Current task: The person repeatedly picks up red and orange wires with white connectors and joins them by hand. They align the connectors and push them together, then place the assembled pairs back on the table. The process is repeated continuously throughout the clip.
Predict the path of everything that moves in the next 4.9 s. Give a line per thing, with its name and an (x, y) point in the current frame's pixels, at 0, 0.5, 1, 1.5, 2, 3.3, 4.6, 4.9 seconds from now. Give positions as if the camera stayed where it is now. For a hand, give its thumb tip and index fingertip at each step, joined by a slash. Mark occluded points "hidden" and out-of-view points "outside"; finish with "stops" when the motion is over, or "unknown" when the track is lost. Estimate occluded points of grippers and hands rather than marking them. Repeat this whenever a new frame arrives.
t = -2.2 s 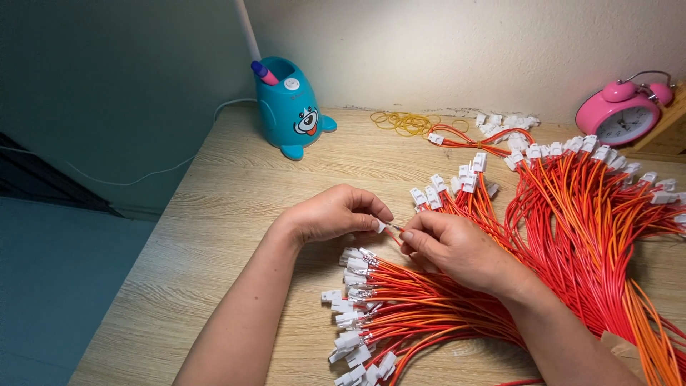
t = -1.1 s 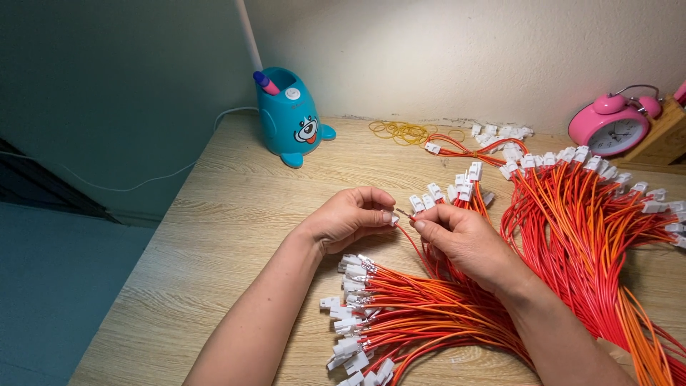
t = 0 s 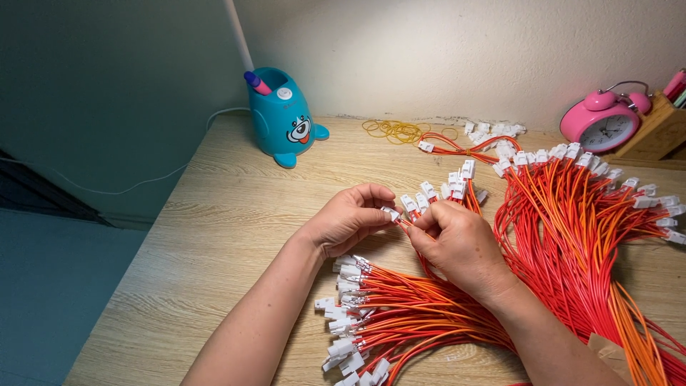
bundle of red and orange wires with white connectors and bare terminals: (407, 310) (407, 310) (407, 310) (407, 310) (407, 310) (408, 315) (424, 308) (421, 308)
small bundle of red and orange wires with white connectors: (463, 197) (463, 197) (463, 197) (463, 197) (463, 197) (463, 197) (465, 219) (461, 221)
left hand: (392, 221)/(393, 197) (398, 218)/(400, 194) (401, 216)/(404, 195) (379, 221)/(383, 214) (355, 261)/(360, 242) (357, 272)/(364, 249) (436, 357)/(393, 271) (427, 348)/(389, 278)
right hand: (411, 230)/(420, 230) (415, 224)/(422, 225) (415, 223)/(415, 213) (384, 276)/(395, 283) (407, 274)/(424, 281) (499, 326)/(474, 312) (435, 230)/(443, 199) (418, 249)/(414, 236)

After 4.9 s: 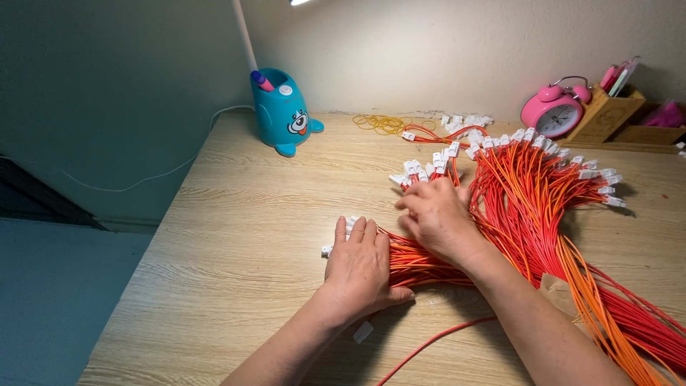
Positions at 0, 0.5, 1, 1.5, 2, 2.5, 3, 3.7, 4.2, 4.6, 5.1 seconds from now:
bundle of red and orange wires with white connectors and bare terminals: (407, 264) (409, 263) (418, 261) (423, 261) (387, 262) stops
small bundle of red and orange wires with white connectors: (437, 188) (444, 185) (451, 185) (480, 190) (466, 197) stops
red wire with white connector: hidden hidden hidden hidden hidden (369, 227) (375, 212) (378, 208) (378, 206) (376, 201) (380, 205)
left hand: (413, 297)/(379, 244) (410, 294)/(384, 247) (396, 265)/(399, 263) (397, 264)/(401, 264) (346, 223)/(350, 210) (355, 215)/(361, 205) (362, 199)/(369, 189) (367, 198)/(373, 189) (368, 197)/(373, 187) (365, 199)/(371, 186) (370, 201)/(369, 192)
right hand: (404, 220)/(400, 209) (402, 212)/(408, 214) (436, 200)/(419, 179) (467, 190)/(458, 157) (391, 245)/(387, 247) (387, 241)/(388, 244) (392, 228)/(392, 235) (384, 238)/(388, 241) (399, 207)/(398, 210) stops

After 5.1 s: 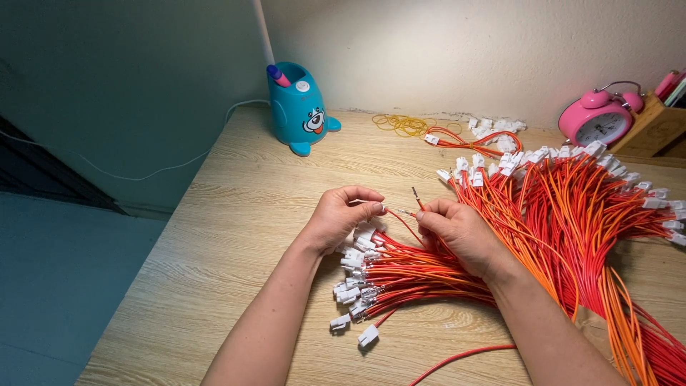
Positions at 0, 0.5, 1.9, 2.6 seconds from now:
left hand: (385, 210)/(384, 201) (389, 208)/(396, 199) (392, 215)/(396, 194) (397, 218)/(401, 200)

